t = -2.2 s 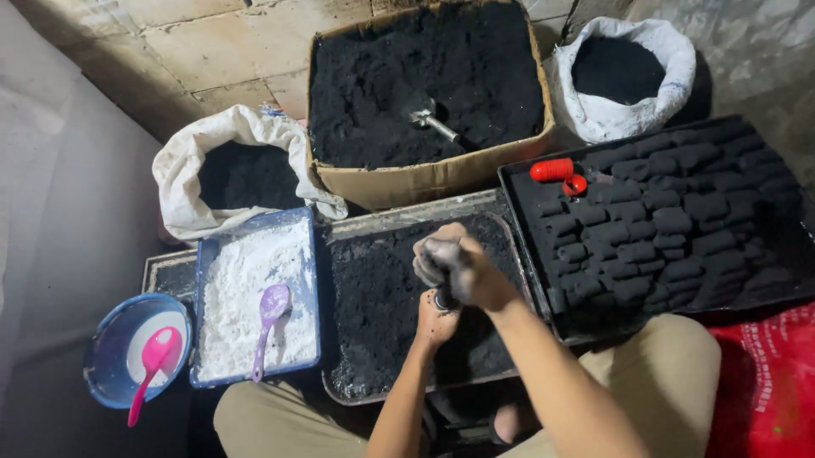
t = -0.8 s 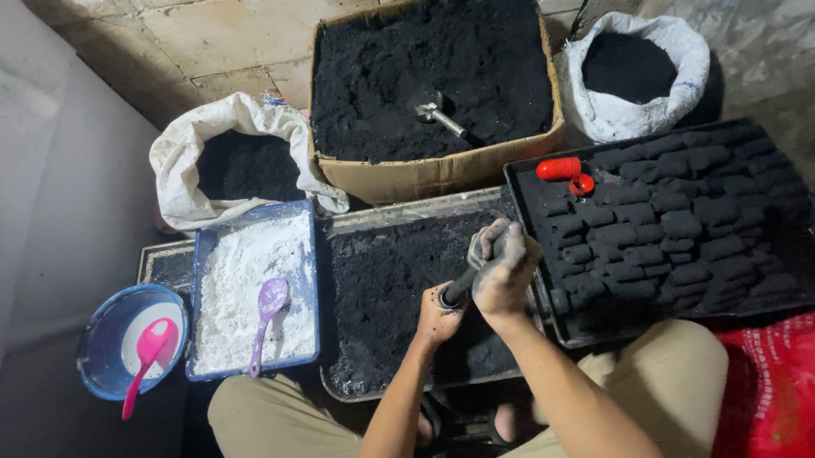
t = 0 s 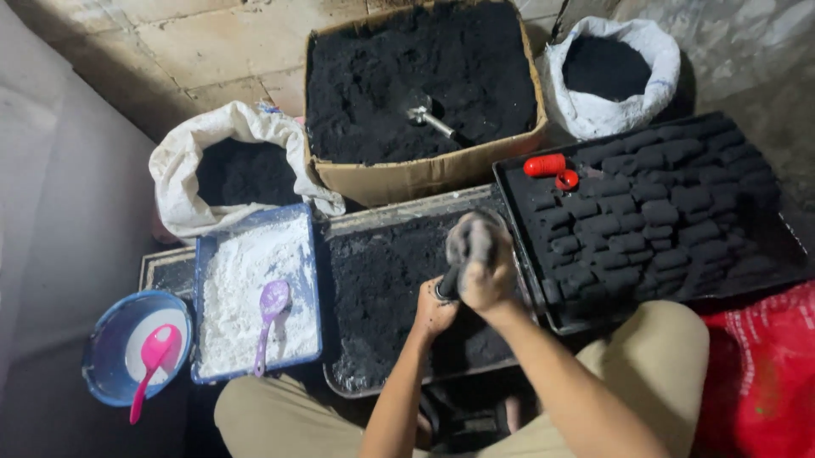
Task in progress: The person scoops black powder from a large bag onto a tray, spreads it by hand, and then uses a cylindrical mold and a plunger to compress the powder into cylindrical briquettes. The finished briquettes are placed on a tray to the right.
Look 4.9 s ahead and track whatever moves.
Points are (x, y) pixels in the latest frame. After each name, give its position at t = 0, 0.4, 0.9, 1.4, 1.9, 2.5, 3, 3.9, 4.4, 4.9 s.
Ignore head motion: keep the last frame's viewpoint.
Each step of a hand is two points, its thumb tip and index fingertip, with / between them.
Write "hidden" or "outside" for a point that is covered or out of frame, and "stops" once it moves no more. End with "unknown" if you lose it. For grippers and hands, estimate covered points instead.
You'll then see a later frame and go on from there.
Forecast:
dark plunger rod: (458, 267) (454, 269) (457, 272) (466, 294) (469, 288) (445, 285) (451, 277) (460, 271) (444, 270) (440, 277)
right hand: (469, 221)/(450, 253) (476, 224)/(456, 262) (482, 225)/(470, 261) (489, 260)/(483, 297) (514, 246)/(492, 275) (445, 245)/(450, 280) (477, 230)/(458, 265) (494, 213)/(472, 249) (422, 232)/(442, 269) (435, 241)/(438, 277)

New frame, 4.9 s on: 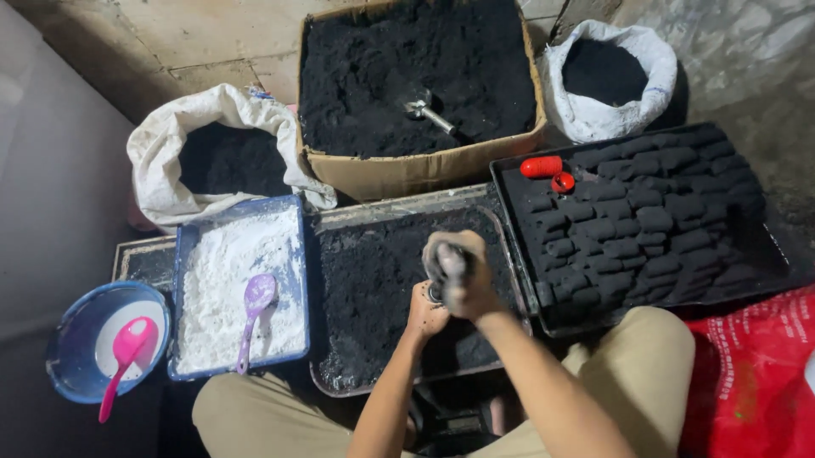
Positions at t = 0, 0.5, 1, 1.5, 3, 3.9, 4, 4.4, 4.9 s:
dark plunger rod: (443, 276) (437, 277) (454, 274) (449, 269) (434, 255) (443, 269) (454, 262) (441, 265) (442, 275)
left hand: (452, 295)/(451, 300) (451, 294)/(450, 299) (452, 298)/(448, 300) (450, 296)/(439, 298) (441, 292)/(442, 300) (446, 289)/(441, 295) (441, 282)/(436, 288) (401, 271)/(410, 275) (448, 299)/(444, 305)
right hand: (441, 239)/(439, 276) (425, 257)/(433, 288) (468, 258)/(460, 238) (420, 262)/(439, 282) (408, 228)/(411, 236) (416, 260)/(422, 278) (434, 234)/(436, 247) (423, 261)/(417, 254) (436, 260)/(423, 245)

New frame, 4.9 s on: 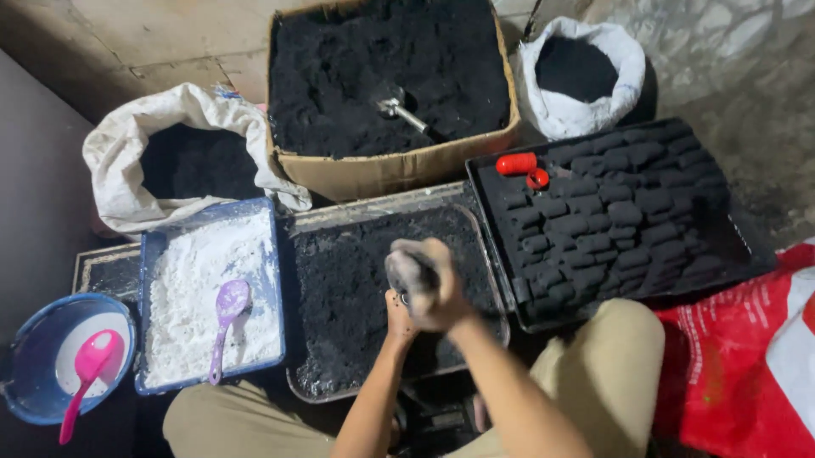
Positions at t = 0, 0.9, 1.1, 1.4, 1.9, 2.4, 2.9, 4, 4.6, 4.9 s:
metal cylindrical mold: (402, 300) (410, 299) (406, 302) (411, 300) (424, 302) (417, 297) (417, 299) (412, 290) (375, 288) (382, 288)
dark plunger rod: (411, 280) (415, 280) (408, 280) (412, 279) (431, 286) (425, 278) (425, 285) (516, 265) (496, 278) (490, 282)
left hand: (426, 299)/(422, 306) (425, 300)/(419, 304) (437, 309)/(431, 311) (428, 302)/(420, 304) (444, 299)/(436, 302) (433, 297)/(429, 300) (432, 297)/(425, 298) (435, 300)/(428, 256) (409, 285)/(430, 274) (415, 282)/(418, 272)
right hand: (404, 265)/(392, 250) (396, 256)/(414, 285) (388, 254)/(408, 289) (391, 250)/(409, 286) (404, 247)/(418, 283) (399, 251)/(421, 286) (402, 268)/(429, 297) (630, 203)/(614, 242) (540, 292)/(526, 262) (527, 300)/(515, 271)

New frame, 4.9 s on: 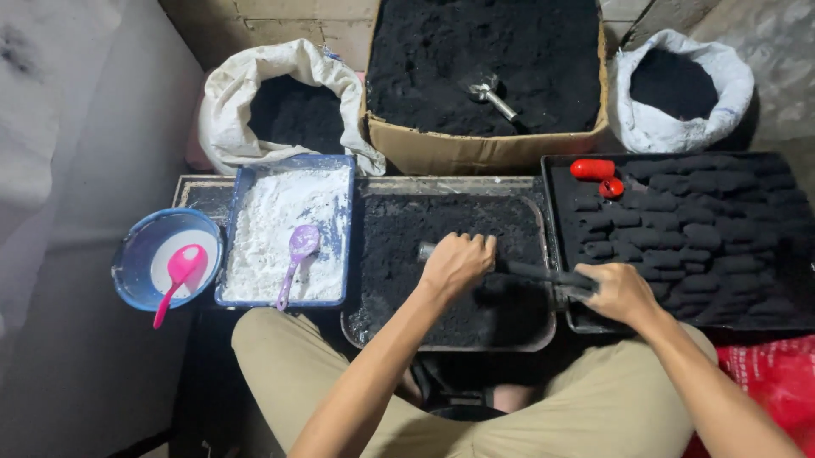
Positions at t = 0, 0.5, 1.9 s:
metal cylindrical mold: (450, 256) (448, 261) (468, 266)
dark plunger rod: (548, 275) (541, 273) (525, 275)
left hand: (482, 257)/(486, 248) (477, 258)/(485, 249) (496, 263)/(498, 262)
right hand: (582, 299)/(575, 269) (577, 290)/(572, 265) (554, 291)/(546, 267)

